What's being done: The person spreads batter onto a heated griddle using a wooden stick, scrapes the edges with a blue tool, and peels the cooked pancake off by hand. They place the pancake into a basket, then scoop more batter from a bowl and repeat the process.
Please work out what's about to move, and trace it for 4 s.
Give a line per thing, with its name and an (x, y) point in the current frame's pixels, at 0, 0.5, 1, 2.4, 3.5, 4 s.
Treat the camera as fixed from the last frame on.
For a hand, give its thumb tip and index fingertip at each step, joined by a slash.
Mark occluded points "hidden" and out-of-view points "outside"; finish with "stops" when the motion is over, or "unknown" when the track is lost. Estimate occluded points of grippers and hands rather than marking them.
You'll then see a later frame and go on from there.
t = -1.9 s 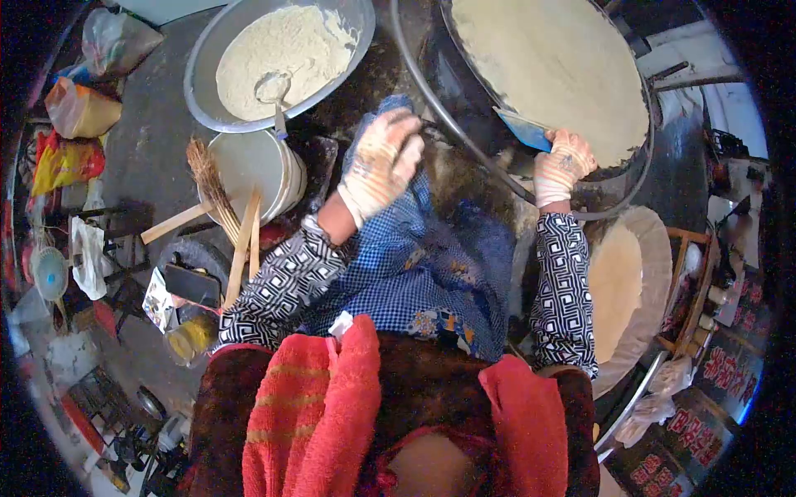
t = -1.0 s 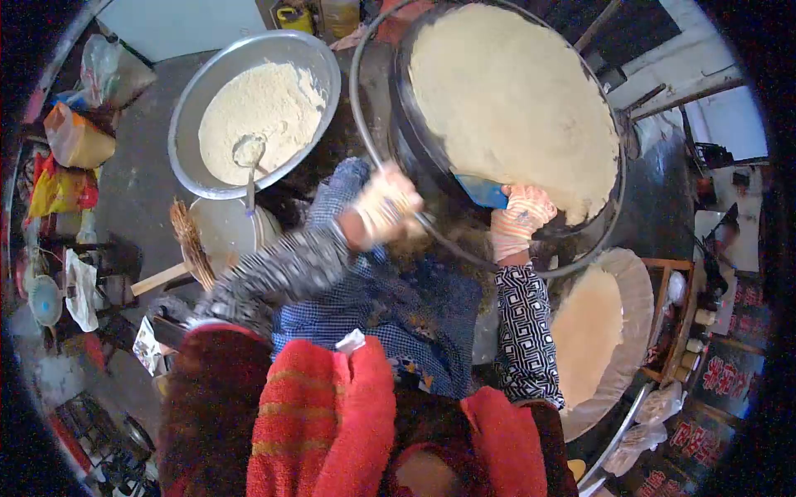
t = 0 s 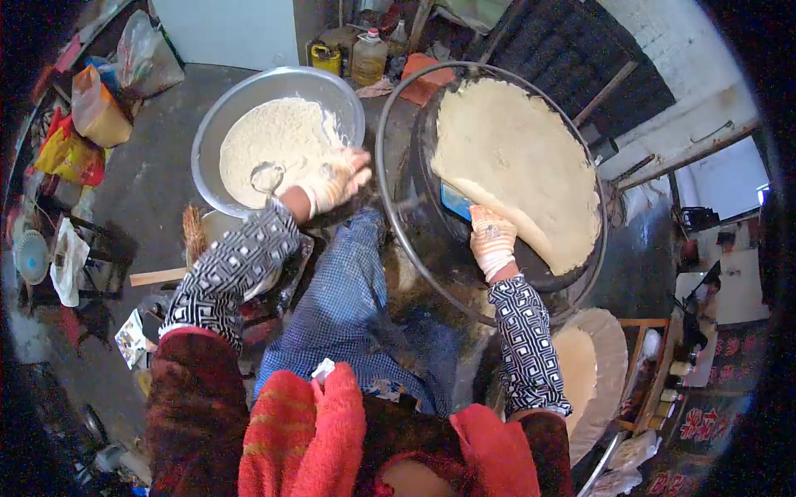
blue scraper: (456, 203) (461, 200) (475, 191) (496, 190) (495, 189) hidden
large cooked pancake: (517, 168) (529, 184) (550, 211) (557, 239) (552, 256) (529, 227)
round black griddle with metal ring: (504, 180) (510, 196) (520, 220) (506, 238) (503, 244) (497, 230)
left hand: (364, 176)/(368, 160) (416, 289)/(415, 274) (425, 299)/(431, 279) (430, 378)/(425, 370) (455, 380)/(458, 366) (403, 370)/(412, 354)
right hand: (479, 224)/(473, 209) (481, 223)/(478, 210) (488, 220)/(489, 206) (503, 209)/(504, 207) (512, 198)/(513, 194) (535, 248)/(540, 251)

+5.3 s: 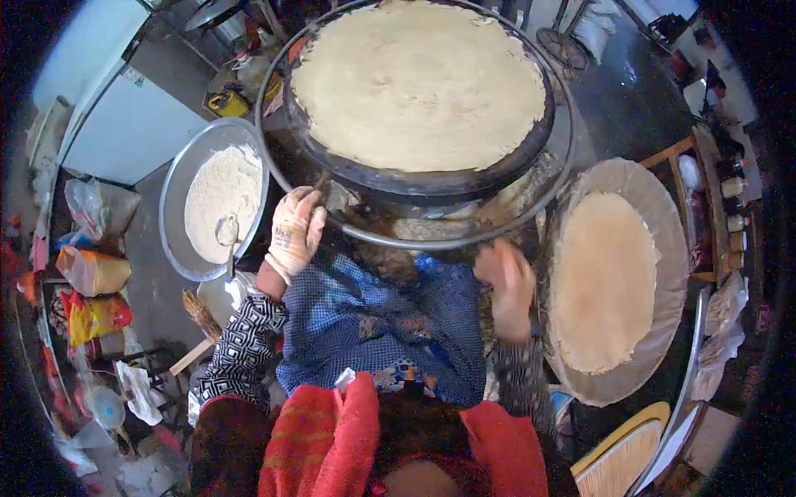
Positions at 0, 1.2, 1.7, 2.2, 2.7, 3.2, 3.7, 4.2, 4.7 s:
large cooked pancake: (418, 87) (446, 106) (663, 220) (592, 250) (582, 248) stops
round black griddle with metal ring: (418, 102) (425, 105) (385, 89) (383, 93) (393, 89) (384, 91) stops
long wooden spreading stick: (266, 362) (266, 362) (266, 362) (266, 362) (266, 362) (266, 362) (236, 337) (275, 262) (423, 172)
left hand: (321, 213)/(318, 194) (368, 241)/(347, 225) (278, 190)/(278, 172) (285, 197)/(286, 179) (404, 219)/(387, 212) (378, 328)/(367, 315) (263, 366)/(248, 355) (252, 259)/(249, 252) (292, 212)/(289, 202)
right hand: (508, 252)/(497, 246) (544, 159)/(542, 151) (720, 165)/(724, 166) (539, 268)/(543, 268) (538, 277)/(539, 278) (384, 235)/(386, 233) (253, 354)/(247, 354) (324, 316)/(307, 283) (418, 243)/(416, 254)

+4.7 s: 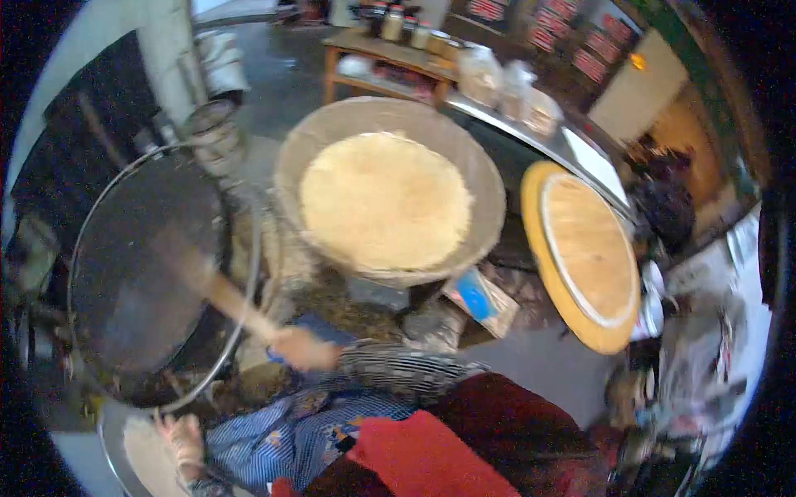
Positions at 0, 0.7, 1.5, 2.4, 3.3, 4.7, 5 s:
long wooden spreading stick: (224, 293) (269, 238) (204, 477) outside (108, 340) (130, 344) (107, 329)
metal ladle with blue handle: (193, 488) (193, 488) (193, 488) (193, 488) (186, 491) (171, 468) (202, 494)
left hand: (190, 420)/(181, 415) (190, 405)/(182, 400) outside outside (198, 492)/(208, 491) (194, 483)/(199, 481) outside
right hand: (269, 342)/(278, 350) (344, 315)/(324, 344) (275, 454)/(268, 448) (255, 487)/(254, 484) (204, 366)/(208, 354) (221, 379)/(222, 374) (189, 374)/(193, 365)

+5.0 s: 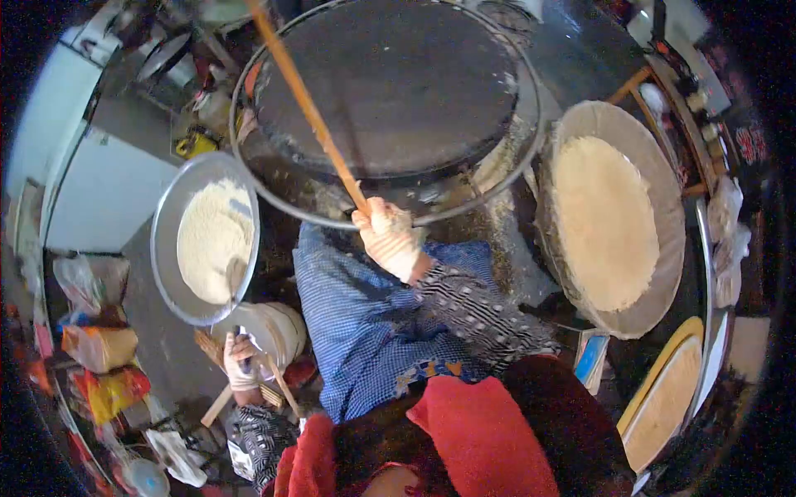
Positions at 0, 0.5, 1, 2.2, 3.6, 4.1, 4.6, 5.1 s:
long wooden spreading stick: (307, 106) (406, 89) (479, 89) (498, 86) (439, 125) (442, 120) (442, 137) (436, 126)
metal ladle with blue handle: (236, 304) (173, 286) (186, 265) (364, 73) (241, 286) stops
lump of thick pale dough: (206, 240) (170, 254) (168, 249) (449, 113) (448, 115) (449, 111) (452, 113) (439, 127)
left hand: (226, 334)/(232, 341) (171, 315)/(174, 324) (177, 300)/(186, 307) (346, 193)/(344, 157) (395, 250)/(380, 217) (387, 247)/(373, 217) (364, 245)/(349, 217) (344, 244)/(330, 219)
right hand: (357, 213)/(368, 208) (464, 182)/(474, 178) (473, 187)/(479, 182) (479, 173)/(483, 172) (490, 192)/(499, 195) (497, 184)/(506, 187) (494, 176)/(502, 180) (491, 189)/(499, 189)

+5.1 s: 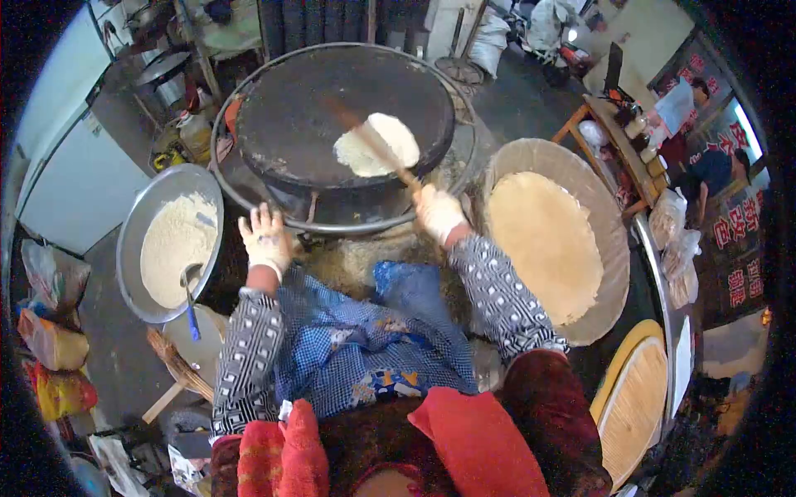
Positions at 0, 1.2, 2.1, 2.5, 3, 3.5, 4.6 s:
round black griddle with metal ring: (345, 118) (365, 118) (360, 125) (358, 128) (382, 136) (376, 132) (346, 153)
long wooden spreading stick: (374, 143) (392, 147) (388, 140) (357, 162) (400, 155) stops
lump of thick pale dough: (377, 144) (365, 149) (355, 147) (351, 153) (361, 156) (360, 156) (339, 158)
left hand: (286, 235)/(278, 211) (295, 242)/(289, 215) (301, 243)/(293, 217) (311, 244)/(303, 218) (313, 255)/(310, 223) (287, 243)/(282, 215) (293, 245)/(287, 226)

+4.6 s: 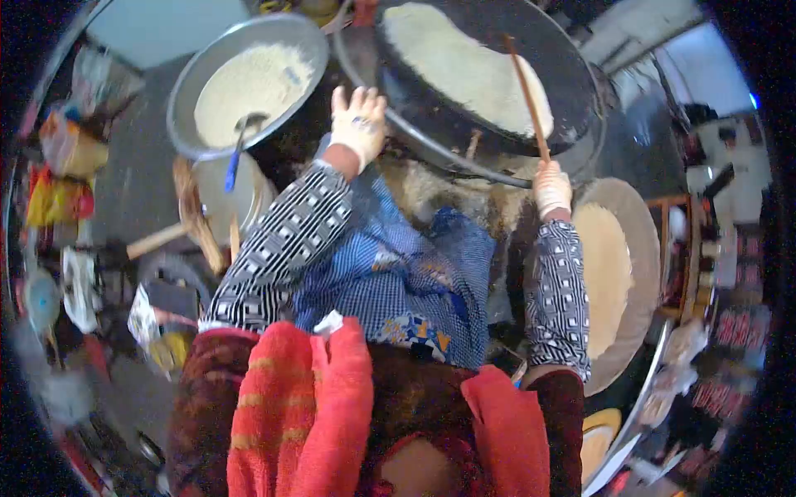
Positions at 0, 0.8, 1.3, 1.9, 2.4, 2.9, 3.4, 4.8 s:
round black griddle with metal ring: (485, 68) (477, 63) (481, 52) (501, 53) (523, 62) (509, 58) (496, 66) (486, 66)
long wooden spreading stick: (529, 102) (536, 102) (520, 97) (540, 106) (558, 114) (526, 111) (531, 101) (544, 117)
lump of thick pale dough: (470, 72) (468, 72) (466, 66) (478, 65) (494, 70) (477, 62) stops
left hand: (380, 123)/(385, 101) (391, 148)/(394, 117) (384, 125)/(386, 104) (415, 155)/(425, 135) (403, 139)/(405, 110) (420, 132)/(424, 110) (428, 155)/(434, 133) (430, 163)/(437, 139)
right hand: (538, 162)/(542, 173) (546, 167)/(553, 174) (542, 173)/(548, 179) (542, 167)/(536, 170) (560, 173)/(559, 178) (550, 181)/(556, 187) (545, 174)/(552, 184) (550, 189)/(557, 195)

